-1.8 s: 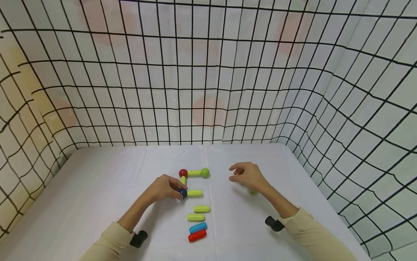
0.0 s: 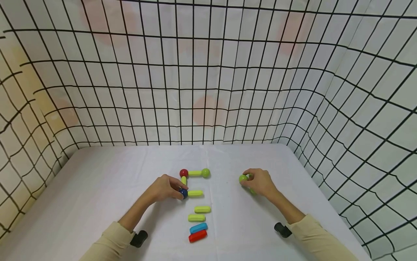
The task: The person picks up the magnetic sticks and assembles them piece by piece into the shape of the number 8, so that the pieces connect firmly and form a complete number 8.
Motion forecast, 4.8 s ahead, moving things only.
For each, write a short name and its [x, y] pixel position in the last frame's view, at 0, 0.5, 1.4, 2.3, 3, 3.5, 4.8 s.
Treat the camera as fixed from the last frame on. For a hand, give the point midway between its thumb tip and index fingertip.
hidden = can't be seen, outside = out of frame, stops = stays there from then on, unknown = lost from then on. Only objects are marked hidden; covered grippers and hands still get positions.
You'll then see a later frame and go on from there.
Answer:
green magnetic ball: [243, 179] [243, 179] [227, 185] [212, 191] [209, 192] stops
right hand: [245, 179] [245, 179] [228, 185] [214, 190] [211, 192] [210, 192] [207, 197]

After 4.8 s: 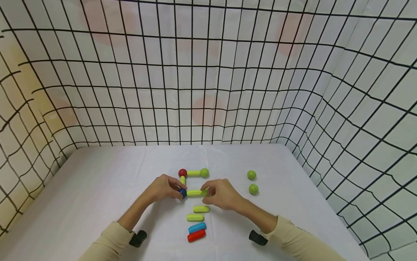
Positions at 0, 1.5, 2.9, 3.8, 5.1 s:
lime green magnetic stick: [201, 209] [201, 208] [205, 176] [206, 178] [206, 180]
right hand: [205, 196] [203, 208] [207, 177] stops

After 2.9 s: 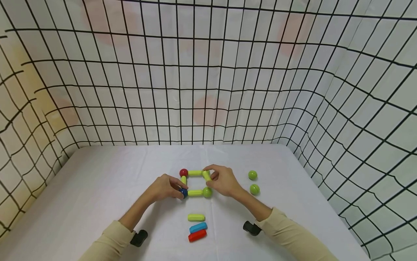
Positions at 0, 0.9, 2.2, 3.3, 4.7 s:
magnetic stick and ball assembly: [195, 183] [195, 183] [196, 183] [195, 183] [197, 174]
lime green magnetic stick: [195, 193] [195, 193] [195, 193] [195, 194] [197, 182]
green magnetic ball: [207, 192] [207, 192] [207, 192] [207, 193] [208, 182]
left hand: [189, 192] [189, 192] [189, 192] [189, 192] [190, 181]
right hand: [208, 177] [207, 176] [208, 174] [208, 175] [209, 166]

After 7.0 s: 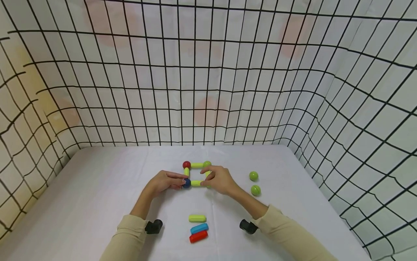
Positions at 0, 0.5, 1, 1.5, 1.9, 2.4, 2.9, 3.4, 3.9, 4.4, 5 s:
lime green magnetic stick: [197, 218] [197, 218] [197, 218] [196, 218] [196, 218] [193, 210] [191, 202] [190, 200] [189, 196] stops
right hand: [204, 179] [196, 199] [196, 213] [197, 218] [197, 219] [195, 209] [192, 202] [192, 199] [191, 194] [190, 193] [190, 190]

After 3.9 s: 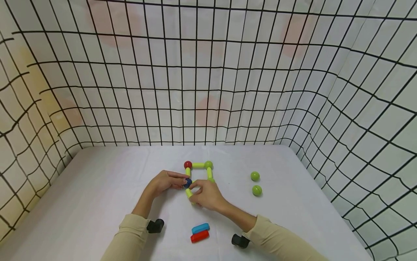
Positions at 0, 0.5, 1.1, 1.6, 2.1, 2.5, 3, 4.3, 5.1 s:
right hand: [192, 194] [191, 193] [192, 190] [191, 190] [190, 191] [190, 191] [190, 190] [238, 177] [257, 188]

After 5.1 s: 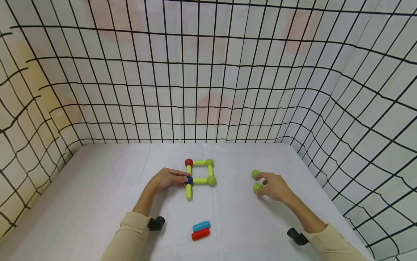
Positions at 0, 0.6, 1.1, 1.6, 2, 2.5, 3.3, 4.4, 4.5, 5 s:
green magnetic ball: [257, 188] [257, 188] [255, 187] [244, 187] [234, 190] [217, 193] [197, 205] [188, 205] stops
right hand: [259, 187] [259, 189] [256, 188] [246, 188] [235, 190] [219, 194] [198, 206] [189, 207] stops

